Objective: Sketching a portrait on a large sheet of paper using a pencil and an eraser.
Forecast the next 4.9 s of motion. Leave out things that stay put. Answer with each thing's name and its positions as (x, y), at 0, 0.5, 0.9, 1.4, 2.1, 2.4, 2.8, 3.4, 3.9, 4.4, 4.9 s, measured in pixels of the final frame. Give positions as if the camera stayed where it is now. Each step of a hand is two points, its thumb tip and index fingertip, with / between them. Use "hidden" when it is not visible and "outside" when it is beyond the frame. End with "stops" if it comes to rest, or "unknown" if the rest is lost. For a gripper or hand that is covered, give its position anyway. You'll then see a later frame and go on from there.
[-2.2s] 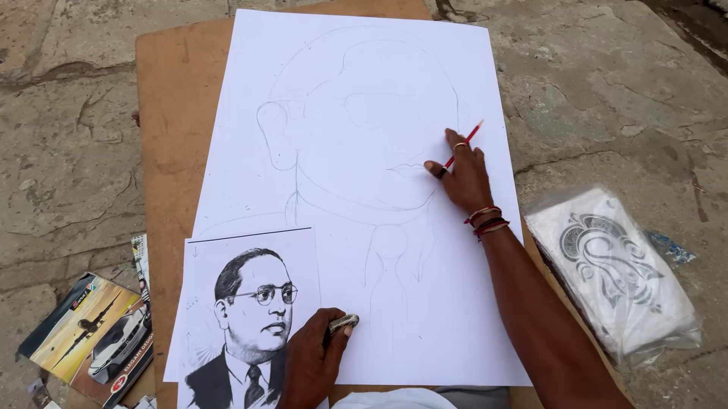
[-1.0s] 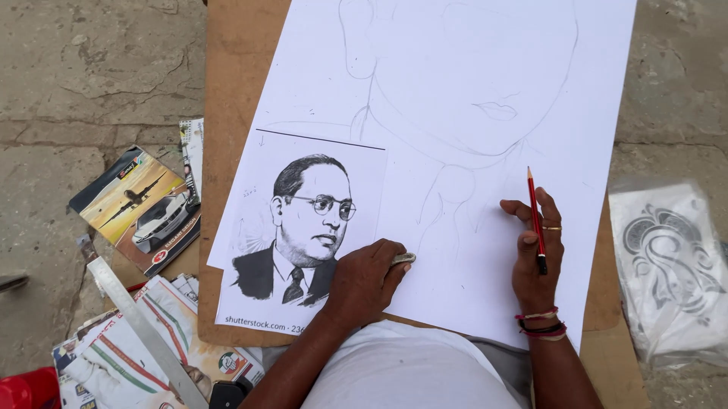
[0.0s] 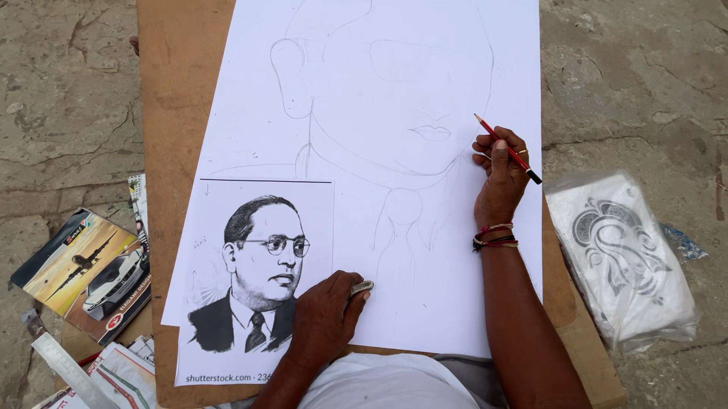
red pencil: (508, 149) (483, 225) (483, 227) (479, 228) (517, 236) (558, 268) (542, 266) (540, 263) (523, 260) stops
small worn eraser: (361, 287) (363, 287) (363, 281) (349, 292) (282, 287) hidden hidden hidden hidden hidden hidden
printed reference portrait: (257, 281) (257, 281) (257, 281) (257, 281) (273, 284) (269, 282) (257, 283) (266, 270) (253, 285) stops
large white sketch sheet: (371, 142) (371, 142) (371, 142) (371, 142) (371, 142) (390, 146) (370, 157) (374, 176) (367, 182) stops
left hand: (366, 292)/(359, 283) (367, 290)/(362, 282) (362, 287)/(360, 275) (357, 294)/(351, 284) (287, 292)/(288, 280) (304, 311)/(299, 302) (350, 335)/(341, 304) (334, 331)/(332, 320) (274, 323)/(268, 301) (321, 346)/(299, 296) (325, 356)/(300, 299)
right hand: (500, 139)/(494, 133) (470, 221)/(467, 206) (467, 224)/(465, 210) (464, 226)/(463, 210) (500, 232)/(495, 216) (540, 258)/(540, 242) (523, 261)/(527, 244) (521, 260)/(523, 248) (504, 259)/(508, 242) (497, 261)/(503, 245) (495, 260)/(502, 244)

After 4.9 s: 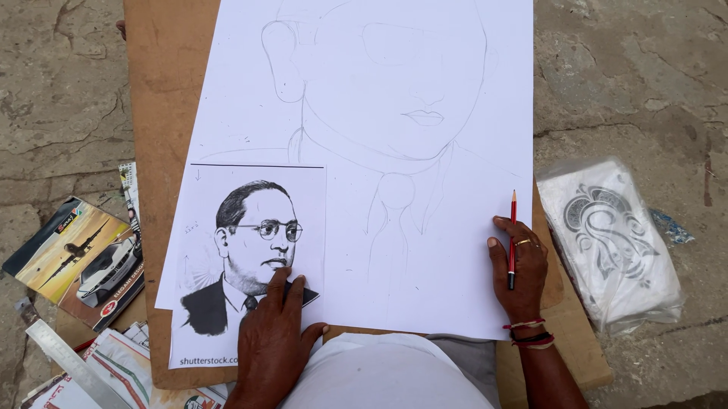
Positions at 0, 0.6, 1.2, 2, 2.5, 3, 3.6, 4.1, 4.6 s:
red pencil: (512, 240) (515, 239) (530, 241) (540, 287) (545, 298) (377, 103) (374, 94) (371, 111) (392, 102)
printed reference portrait: (253, 264) (253, 264) (253, 264) (253, 264) (253, 264) (235, 278) (236, 271) (223, 281) (232, 267)
large white sketch sheet: (364, 134) (364, 134) (364, 134) (364, 134) (364, 134) (364, 134) (364, 134) (399, 135) (380, 137)
left hand: (324, 331)/(299, 277) (330, 323)/(305, 275) (325, 328)/(302, 279) (324, 329)/(303, 278) (319, 332)/(303, 281) (317, 335)/(291, 289) (316, 328)/(286, 282) (295, 258)/(269, 228) (272, 214)/(258, 193)
right hand: (490, 237)/(497, 222) (494, 238)/(501, 222) (508, 241)/(515, 224) (539, 319)/(526, 298) (555, 313)/(537, 301) (367, 97)/(352, 94) (365, 91)/(357, 91) (356, 130)/(356, 101) (373, 123)/(380, 93)

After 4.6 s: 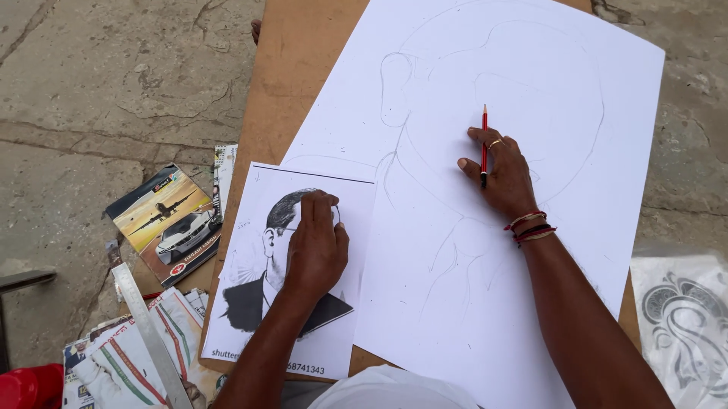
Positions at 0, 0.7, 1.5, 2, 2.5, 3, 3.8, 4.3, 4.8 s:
red pencil: (485, 145) (462, 155) (460, 159) stops
small worn eraser: hidden (374, 123) (393, 132) (403, 147) (395, 111) (400, 75) (421, 77) (404, 74) (407, 74)
large white sketch sheet: (466, 182) (492, 179) stops
left hand: (342, 228)/(335, 204) (378, 127)/(380, 113) (394, 136)/(389, 135) (401, 151)/(399, 143) (395, 113)/(389, 111) (398, 75)/(394, 72) (419, 78)/(418, 70) (402, 76)/(399, 69) (405, 74)/(403, 69)
right hand: (460, 162)/(474, 134) (442, 171)/(449, 145) (441, 176)/(449, 150) (440, 177)/(448, 152) (441, 178)/(448, 154) stops

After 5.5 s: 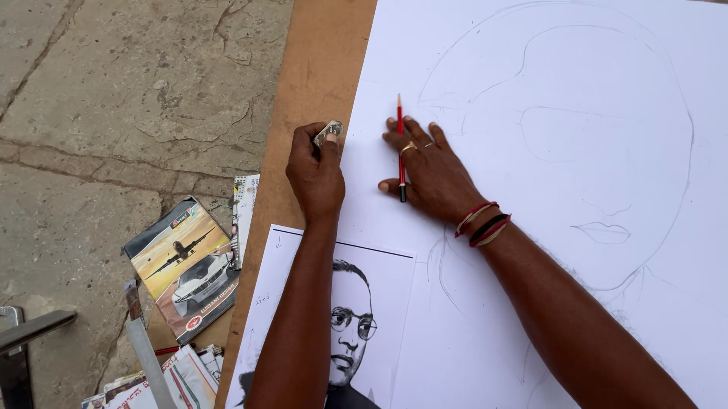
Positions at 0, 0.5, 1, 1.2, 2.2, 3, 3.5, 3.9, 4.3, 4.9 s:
red pencil: (402, 148) (533, 119) (529, 117) (525, 113) (506, 118) (532, 117) (533, 119) (539, 122) (537, 121) (518, 108)
small worn eraser: (328, 133) (369, 117) (379, 118) stops
large white sketch sheet: (529, 210) (533, 210) (553, 225) stops
left hand: (330, 136)/(328, 132) (370, 118)/(367, 116) (381, 120)/(379, 113) stops
right hand: (376, 185)/(386, 137) (519, 110)/(507, 99) (516, 109)/(507, 108) (512, 106)/(504, 105) (492, 113)/(484, 113) (517, 110)/(508, 110) (521, 112)/(513, 112) (526, 114)/(519, 113) (525, 112)/(517, 111) (506, 101)/(498, 101)

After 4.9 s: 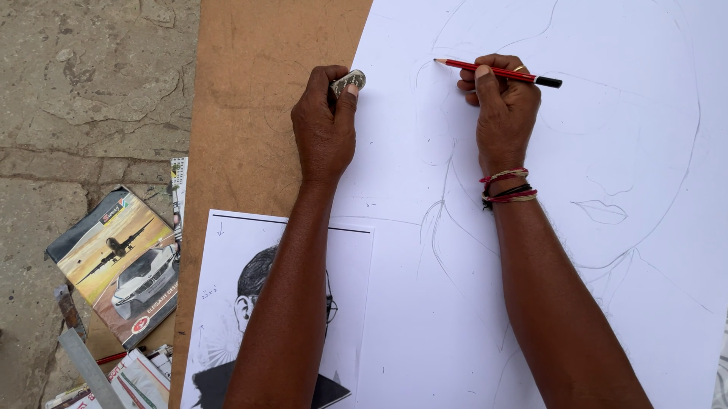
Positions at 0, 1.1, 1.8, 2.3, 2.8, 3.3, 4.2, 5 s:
red pencil: (497, 72) (485, 88) (494, 114) (499, 136) (505, 156) (512, 176) (546, 173) (545, 176)
right hand: (484, 64)/(475, 64) (469, 83)/(461, 84) (480, 110)/(469, 106) (483, 132)/(474, 129) (489, 152)/(480, 147) (498, 171)/(488, 166) (528, 167)/(519, 162) (528, 169)/(518, 165)

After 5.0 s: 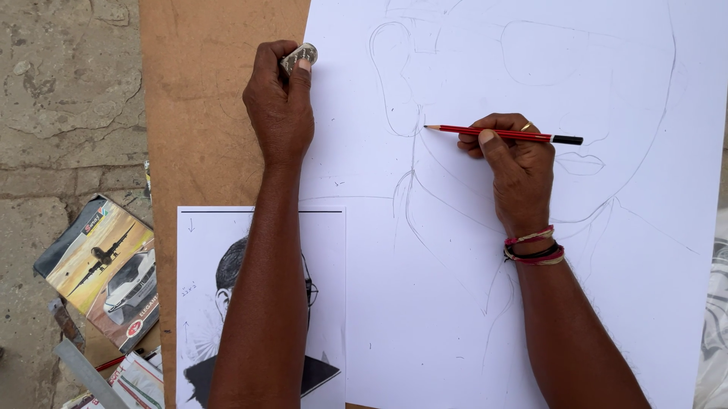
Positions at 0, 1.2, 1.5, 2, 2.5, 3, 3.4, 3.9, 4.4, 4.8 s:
red pencil: (503, 134) (465, 128) (462, 117) (437, 103) (456, 128) (457, 132) (458, 134) (491, 80) (442, 28) (434, 38)
small worn eraser: (300, 57) (300, 54) (301, 54) (300, 56) (310, 51) (369, 20) (364, 72) (333, 20) (330, 24) (329, 27)
left hand: (303, 57)/(299, 51) (304, 56)/(300, 51) (304, 56)/(300, 49) (304, 56)/(300, 50) (310, 55)/(306, 41) (362, 19)/(367, 12) (361, 87)/(363, 79) (334, 23)/(332, 12) (331, 28)/(326, 18) (329, 30)/(324, 18)
right hand: (485, 129)/(475, 126) (449, 125)/(440, 122) (446, 114)/(437, 112) (414, 112)/(421, 81) (433, 153)/(437, 123) (434, 156)/(440, 127) (433, 157)/(441, 130) (475, 75)/(464, 55) (431, 24)/(424, 20) (422, 33)/(414, 32)

